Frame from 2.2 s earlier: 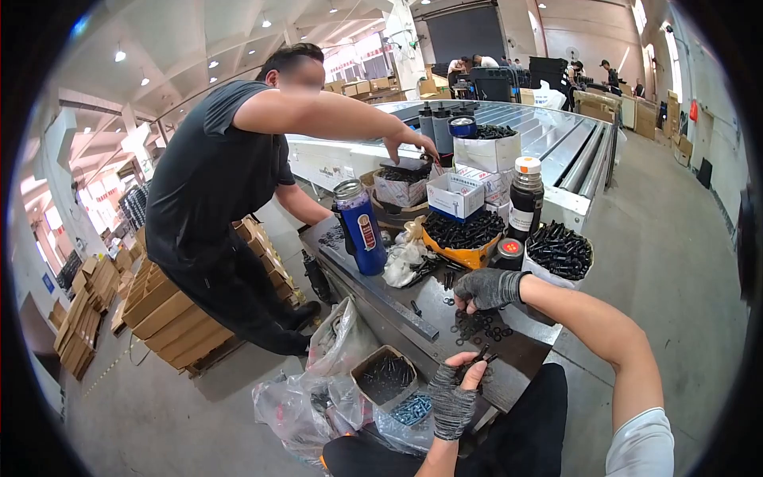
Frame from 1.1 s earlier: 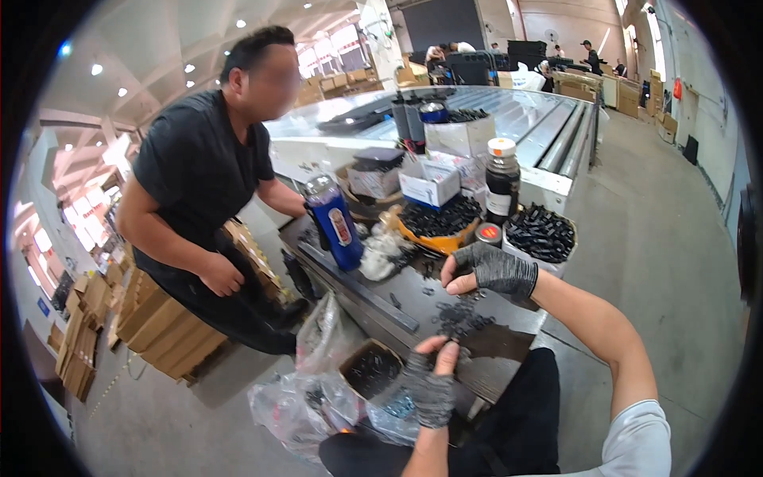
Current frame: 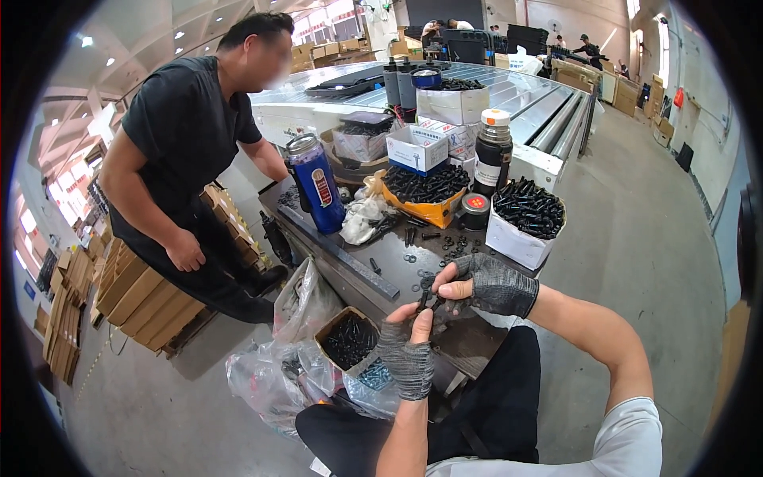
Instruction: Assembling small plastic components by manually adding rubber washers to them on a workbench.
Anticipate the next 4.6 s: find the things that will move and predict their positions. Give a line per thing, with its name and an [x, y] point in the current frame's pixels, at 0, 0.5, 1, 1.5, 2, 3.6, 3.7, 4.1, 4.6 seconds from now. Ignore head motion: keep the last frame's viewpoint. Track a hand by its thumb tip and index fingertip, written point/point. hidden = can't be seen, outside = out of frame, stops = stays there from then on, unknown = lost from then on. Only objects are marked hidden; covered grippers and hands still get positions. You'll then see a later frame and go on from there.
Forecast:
black bolt: [424, 301] [420, 299] [414, 297] [418, 306] [404, 331] [363, 342] [362, 336] [356, 329] hidden
left hand: [427, 311]/[416, 305] [422, 310]/[411, 305] [420, 308]/[410, 305] [422, 317]/[410, 312] [411, 338]/[397, 332] [382, 386]/[375, 374] [383, 386]/[377, 376] [404, 389]/[406, 382] [391, 393]/[390, 385]
right hand: [441, 290]/[433, 291] [441, 298]/[439, 288] [436, 307]/[429, 296] [435, 314]/[433, 300] [415, 327]/[402, 315] [370, 344]/[365, 337] [366, 339]/[361, 332] [359, 328]/[356, 327] [337, 359]/[333, 350]

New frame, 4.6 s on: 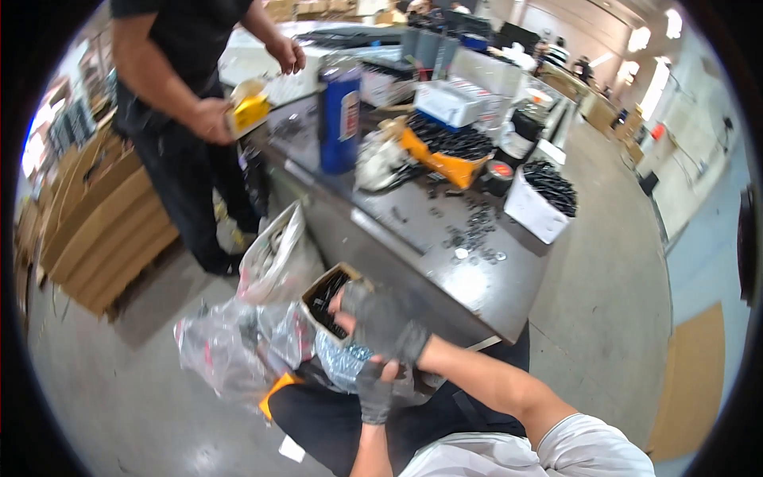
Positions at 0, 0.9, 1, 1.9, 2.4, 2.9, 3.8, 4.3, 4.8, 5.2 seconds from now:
black bolt: hidden hidden hidden [475, 260] [474, 260] [491, 253] [502, 250] [495, 249] [484, 247] [480, 248]
left hand: [395, 363]/[392, 354] [408, 220]/[400, 206] [406, 216]/[400, 202] [469, 272]/[472, 258] [471, 270]/[472, 257] [491, 259]/[491, 248] [500, 261]/[502, 249] [498, 257]/[497, 243] [487, 257]/[480, 241] [475, 257]/[470, 245]
right hand: [347, 324]/[343, 312] [442, 213]/[434, 199] [438, 217]/[431, 205] [499, 229]/[492, 224] [498, 230]/[493, 225] [507, 241]/[503, 233] [511, 243]/[494, 243] [511, 244]/[495, 238] [479, 199]/[476, 189] [475, 201]/[473, 190]

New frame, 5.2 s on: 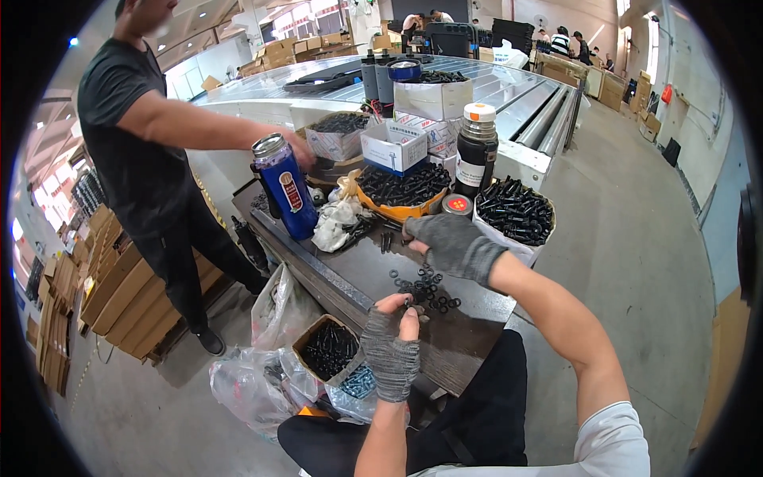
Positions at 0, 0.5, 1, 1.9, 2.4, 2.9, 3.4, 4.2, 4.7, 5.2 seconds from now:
black bolt: [411, 303] [416, 304] [416, 306] [421, 300] [423, 305] [425, 303] [416, 310] [333, 336] [338, 339] hidden
left hand: [406, 313]/[401, 301] [417, 313]/[411, 302] [416, 312]/[408, 302] [421, 310]/[412, 302] [428, 312]/[417, 302] [427, 311]/[417, 302] [426, 319]/[411, 308] [316, 399]/[313, 394] [318, 401]/[316, 395] [305, 398]/[303, 392]
right hand: [411, 252]/[410, 241] [433, 305]/[424, 294] [435, 286]/[434, 272] [439, 282]/[430, 287] [435, 284]/[426, 287] [437, 290]/[429, 287] [428, 310]/[416, 297] [335, 340]/[333, 335] [337, 337]/[337, 336] [294, 339]/[289, 329]

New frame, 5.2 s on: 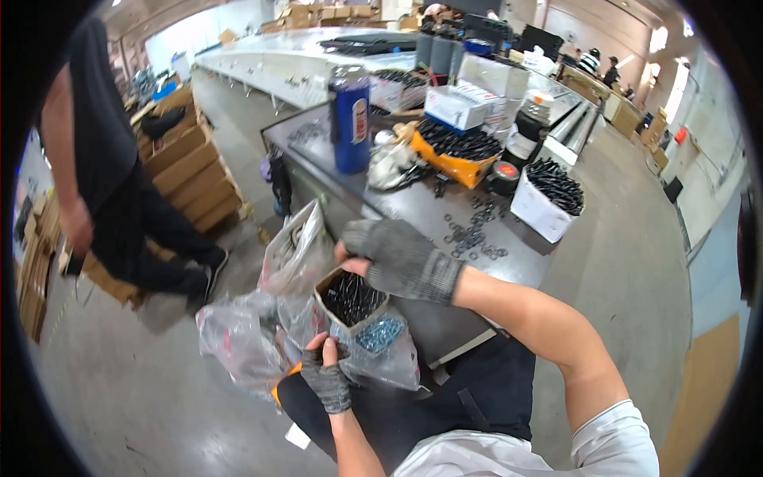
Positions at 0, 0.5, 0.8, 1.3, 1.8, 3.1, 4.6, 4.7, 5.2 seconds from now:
few black bolts: hidden hidden hidden [455, 186] [480, 252] stops
small black washer: hidden hidden hidden hidden hidden hidden [521, 248] [521, 248] [526, 269]
left hand: [330, 340]/[328, 333] [427, 275]/[428, 266] [433, 241]/[433, 233] [456, 193]/[448, 184] [475, 253]/[467, 244] stops
right hand: [356, 261]/[353, 249] [431, 189]/[437, 186] [437, 201]/[434, 191] [458, 196]/[447, 169] [492, 221]/[487, 213] [497, 241]/[496, 231] [536, 261]/[527, 238] [536, 258]/[528, 237] [535, 287]/[528, 269]

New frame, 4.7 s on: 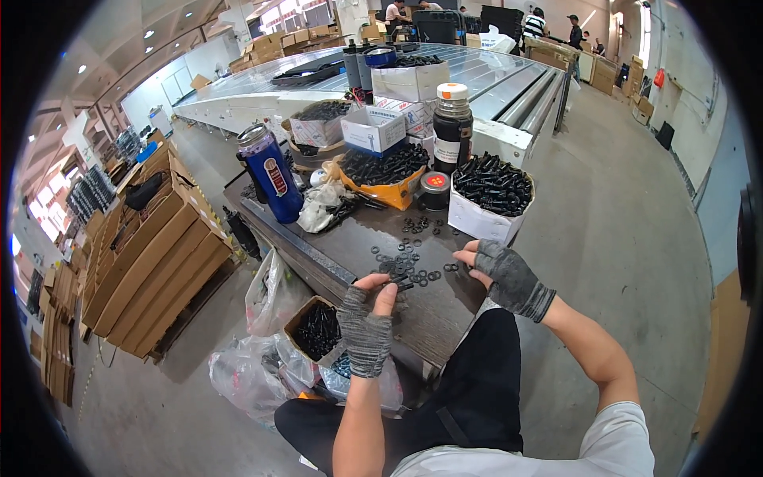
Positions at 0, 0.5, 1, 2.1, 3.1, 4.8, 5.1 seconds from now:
few black bolts: [401, 283] [401, 284] [434, 289] [385, 267] [381, 251] [375, 262] [378, 261]
small black washer: [453, 267] [461, 287] [485, 288] [394, 271] [381, 261] hidden hidden
small black washer: hidden hidden hidden hidden hidden [448, 300] [466, 321]
left hand: [393, 286]/[386, 278] [391, 288]/[384, 279] [425, 293]/[418, 283] [377, 276]/[377, 271] [368, 263]/[374, 257] [365, 273]/[366, 266] [370, 271]/[369, 265]
right hand: [474, 272]/[458, 253] [480, 303]/[464, 287] [489, 294]/[484, 280] [409, 272]/[399, 264] [392, 265]/[383, 249] [458, 337]/[456, 301] [481, 329]/[471, 324]

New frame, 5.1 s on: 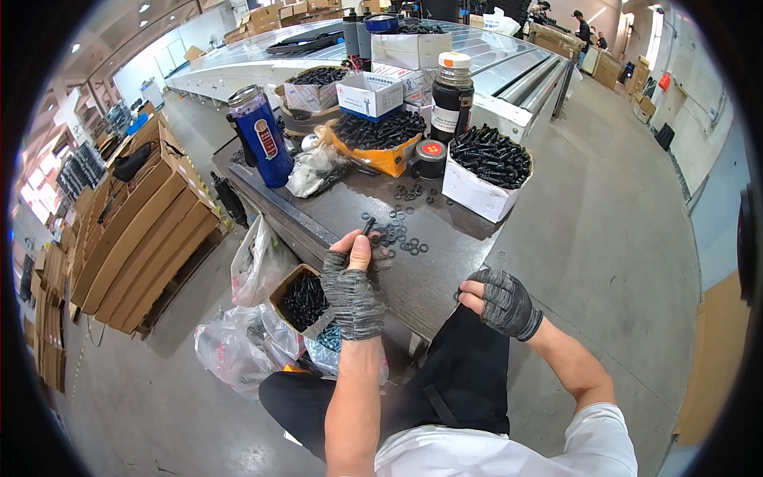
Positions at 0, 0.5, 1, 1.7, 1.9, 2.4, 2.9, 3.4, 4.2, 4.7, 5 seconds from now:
few black bolts: [370, 227] [407, 238] [399, 238] [391, 231] [389, 238] [351, 287] [301, 300] [295, 286] hidden hidden hidden
small black washer: [458, 295] [425, 223] [404, 225] [395, 224] hidden hidden hidden hidden hidden hidden hidden
left hand: [361, 237]/[360, 231] [394, 247]/[393, 240] [388, 242]/[393, 237] [379, 241]/[388, 235] [382, 242]/[391, 235] [355, 292]/[349, 274] [313, 347]/[310, 337] [315, 353]/[317, 346] [314, 351]/[317, 345] [359, 355]/[358, 347] [359, 354]/[361, 348]
right hand: [472, 304]/[462, 298] [432, 223]/[427, 221] [411, 223]/[409, 218] [408, 230]/[404, 222] [403, 229]/[391, 210] [357, 280]/[351, 272] [305, 300]/[302, 299] [296, 282]/[293, 284] [264, 262]/[266, 256] [356, 169]/[345, 156] [351, 173]/[344, 165]

